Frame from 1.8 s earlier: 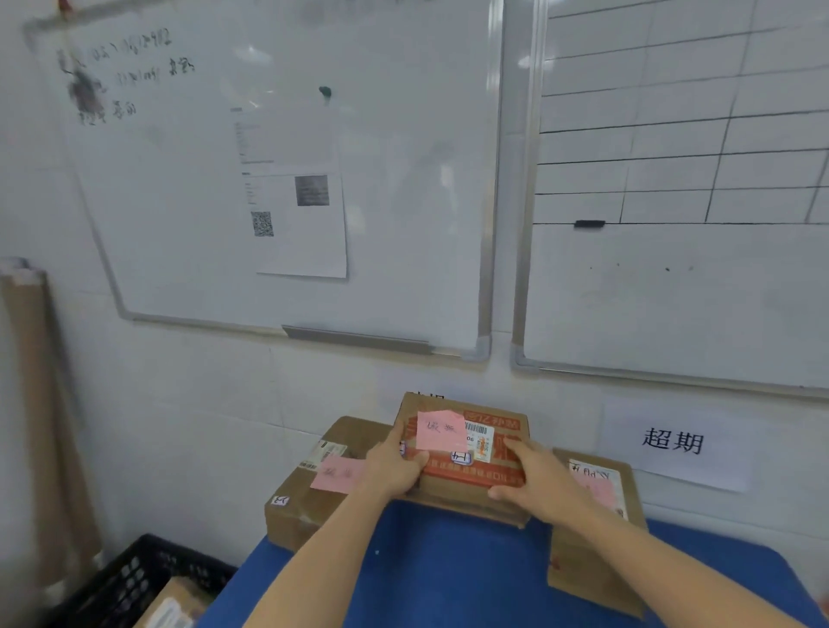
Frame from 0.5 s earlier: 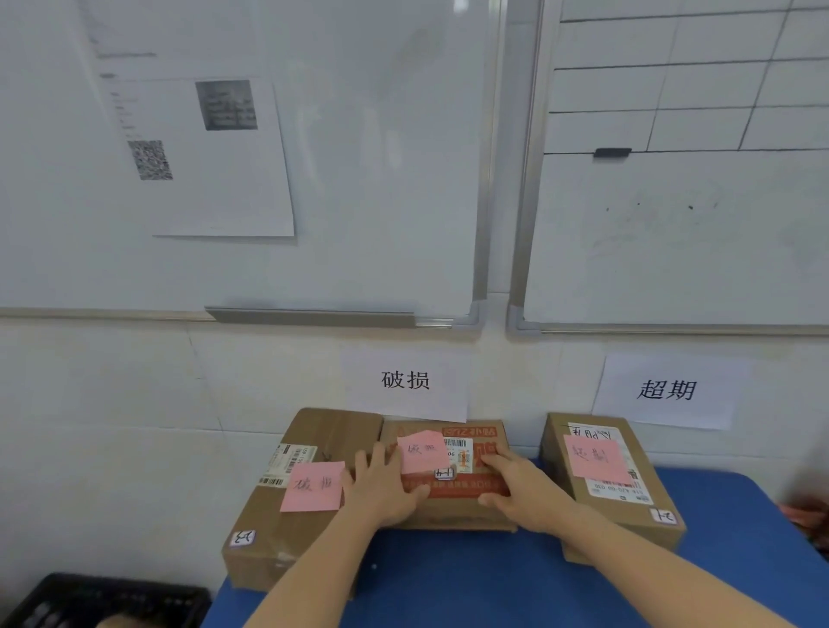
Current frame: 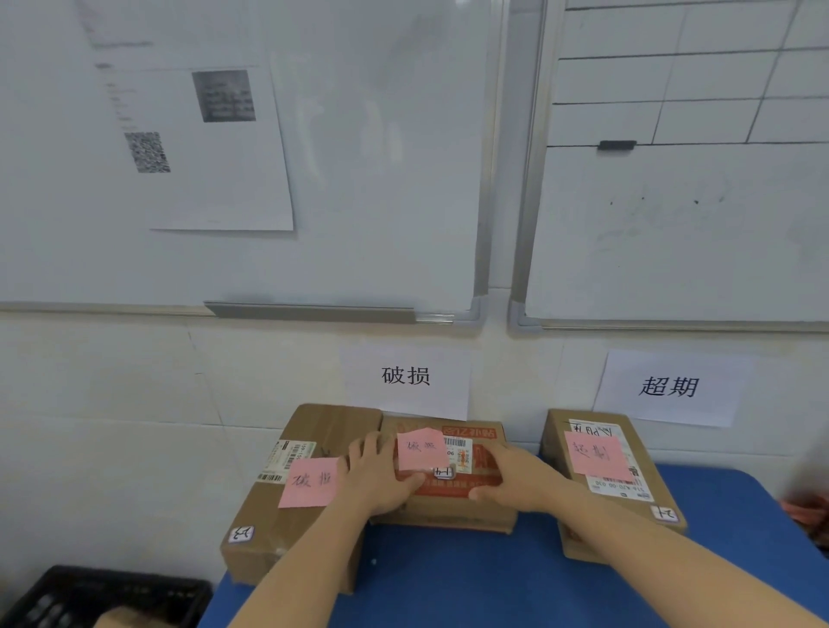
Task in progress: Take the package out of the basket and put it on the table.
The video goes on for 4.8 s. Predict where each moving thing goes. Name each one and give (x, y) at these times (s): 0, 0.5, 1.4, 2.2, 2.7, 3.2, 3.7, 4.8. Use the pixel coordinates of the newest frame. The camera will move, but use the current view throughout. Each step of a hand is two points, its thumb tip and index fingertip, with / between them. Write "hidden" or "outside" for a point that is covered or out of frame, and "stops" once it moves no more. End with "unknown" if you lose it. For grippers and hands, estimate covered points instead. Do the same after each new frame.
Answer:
left hand: (424, 469)/(394, 426) (421, 427)/(392, 377) (809, 450)/(736, 377) outside outside outside outside outside
right hand: (466, 492)/(467, 443) (468, 437)/(470, 375) outside outside outside outside outside outside

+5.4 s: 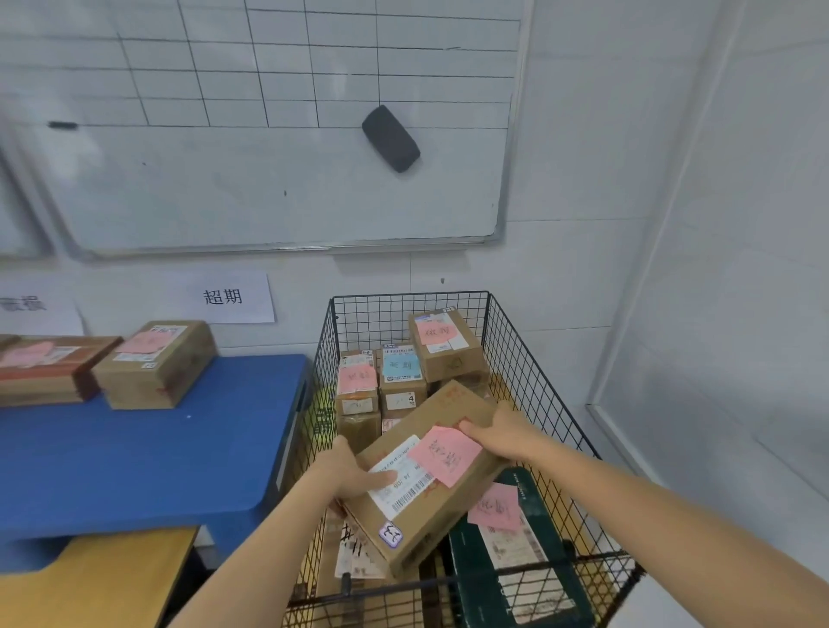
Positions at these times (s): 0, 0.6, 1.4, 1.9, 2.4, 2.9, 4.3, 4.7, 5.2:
flat brown box with red logo: (425, 477) (426, 475) (429, 462) (424, 407) (399, 350) (377, 309) (157, 337) (189, 345) (217, 364)
left hand: (393, 477)/(350, 448) (423, 489)/(393, 427) (438, 482)/(396, 424) (434, 429)/(386, 362) (412, 369)/(352, 300) (389, 331)/(329, 263) (127, 367)/(147, 299) (151, 383)/(168, 319) (178, 395)/(199, 336)
right hand: (458, 425)/(485, 406) (439, 452)/(457, 425) (436, 460)/(433, 424) (437, 392)/(438, 359) (436, 335)/(449, 297) (432, 315)/(449, 279) (174, 316)/(217, 254) (207, 330)/(249, 271) (230, 352)/(264, 305)

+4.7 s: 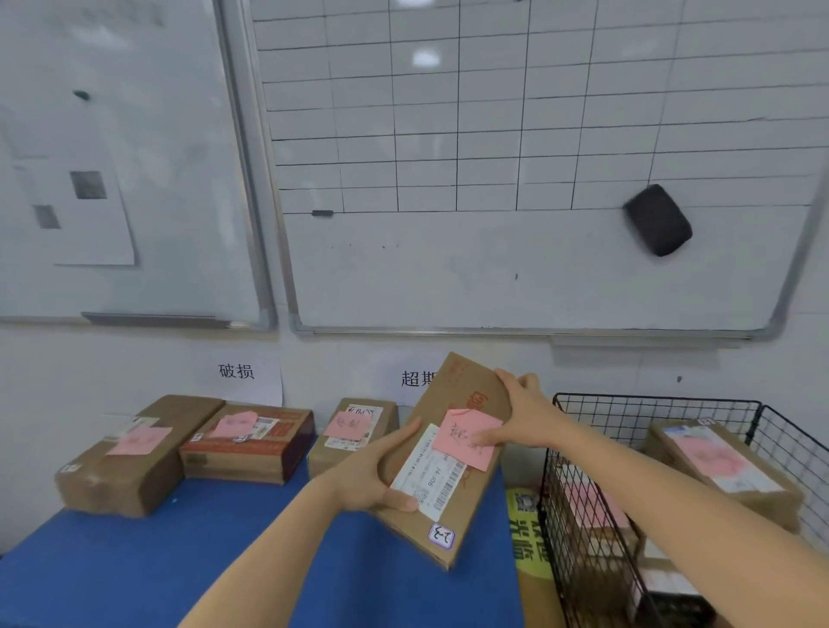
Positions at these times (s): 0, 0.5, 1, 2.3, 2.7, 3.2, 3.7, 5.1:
flat brown box with red logo: (444, 457) (450, 473) (463, 481) (443, 439) (442, 438) (443, 448) stops
left hand: (418, 509)/(422, 422) (418, 513)/(431, 437) (439, 479)/(441, 453) (417, 432)/(417, 413) (415, 430)/(416, 409) (409, 416)/(404, 393) (435, 417)/(428, 382) outside
right hand: (469, 442)/(495, 367) (473, 464)/(493, 402) (487, 465)/(522, 443) (455, 445)/(507, 426) (451, 442)/(507, 428) (447, 427)/(480, 401) (458, 439)/(481, 389) outside

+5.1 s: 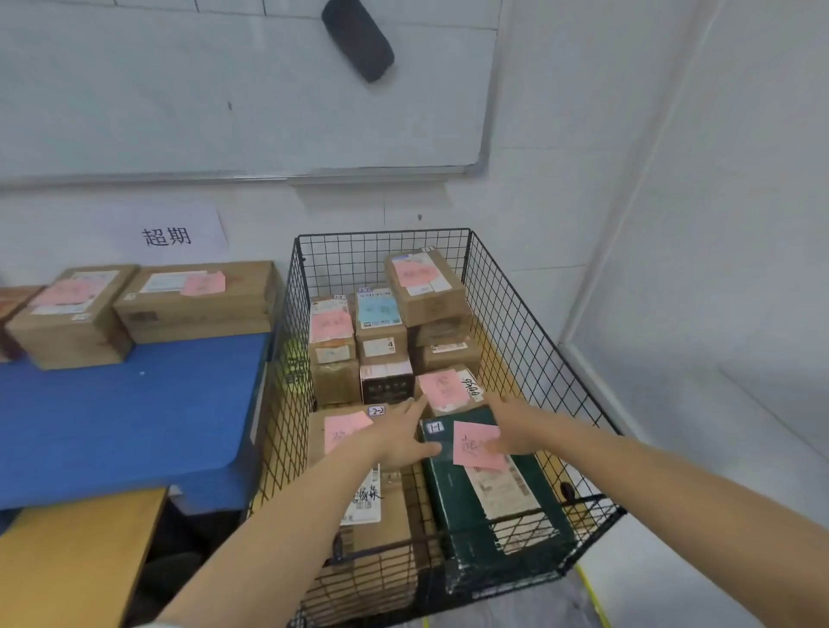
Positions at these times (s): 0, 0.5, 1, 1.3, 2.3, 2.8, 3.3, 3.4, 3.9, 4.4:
dark green box: (492, 495) (494, 493) (475, 482) (470, 459) (382, 413) (386, 406) (379, 263) (366, 235) (178, 200) (14, 296)
left hand: (441, 443)/(422, 390) (452, 480)/(428, 423) (441, 471)/(408, 413) (453, 436)/(425, 391) (384, 414)/(329, 358) (394, 405)/(342, 341) (387, 255)/(328, 187) (374, 229)/(309, 163) (188, 186)/(112, 122) (43, 290)/(22, 233)
right hand: (486, 448)/(481, 391) (483, 473)/(479, 399) (473, 471)/(477, 406) (472, 435)/(479, 381) (393, 394)/(390, 356) (404, 388)/(409, 353) (424, 223)/(450, 191) (414, 197)/(446, 161) (260, 164)/(303, 130) (59, 268)/(118, 241)

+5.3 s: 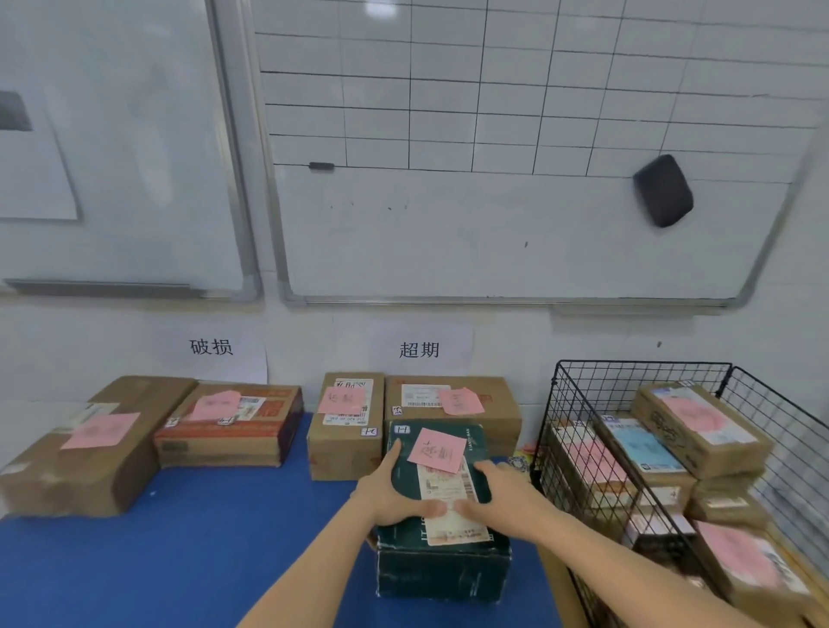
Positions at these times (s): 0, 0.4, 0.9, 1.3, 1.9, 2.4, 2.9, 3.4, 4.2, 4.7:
dark green box: (440, 508) (443, 508) (449, 512) (458, 508) (468, 520) (464, 507) (466, 483) (465, 479) stops
left hand: (445, 507)/(394, 440) (446, 505)/(393, 442) (427, 461)/(395, 429) (431, 447)/(413, 419) (440, 471)/(417, 441) (456, 500)/(407, 453) (437, 471)/(389, 429) (441, 467)/(393, 424) (481, 421)/(461, 388) (725, 458)/(696, 408)
right hand: (454, 500)/(463, 464) (455, 498)/(467, 461) (470, 520)/(491, 467) (475, 547)/(486, 481) (486, 525)/(518, 480) (473, 517)/(523, 466) (491, 483)/(512, 442) (489, 468)/(508, 428) (519, 431)/(517, 394) (729, 492)/(723, 450)

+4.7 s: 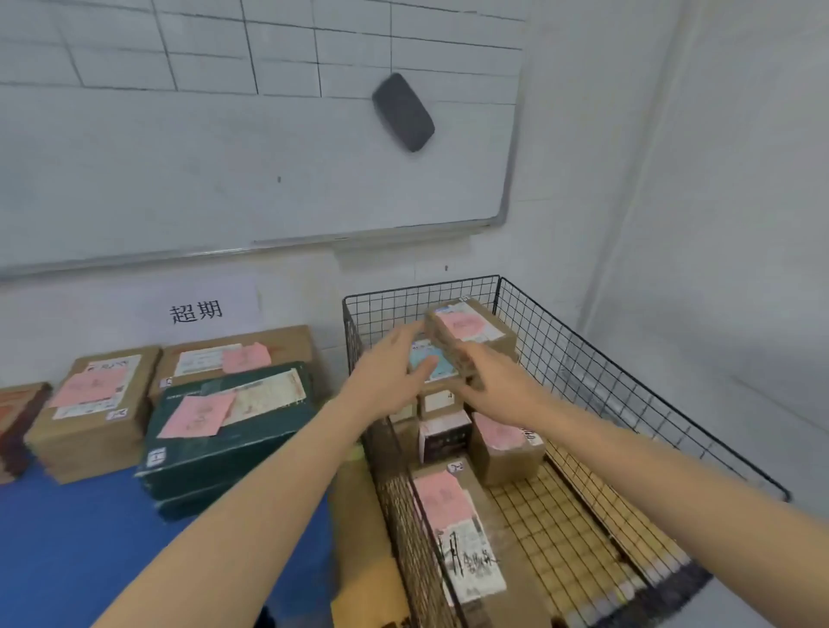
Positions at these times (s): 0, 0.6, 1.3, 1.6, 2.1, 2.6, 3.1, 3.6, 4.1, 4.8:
long brown box with handwritten label: (469, 550) (499, 559) (500, 558) (513, 520) (481, 386) (475, 330) (484, 295) (485, 307) (500, 307) (527, 302)
left hand: (435, 355)/(422, 317) (456, 488)/(421, 444) (480, 523)/(432, 478) (480, 449)/(440, 416) (452, 363)/(421, 307) (444, 299)/(405, 272) (451, 291)/(408, 253) (486, 326)/(421, 290) (489, 325)/(423, 292) (498, 325)/(432, 278)
right hand: (443, 383)/(447, 348) (489, 527)/(478, 487) (506, 574)/(469, 497) (517, 517)/(487, 461) (479, 372)/(464, 330) (450, 303)/(439, 286) (464, 306)/(457, 261) (465, 306)/(471, 275) (486, 328)/(478, 292) (510, 322)/(502, 275)

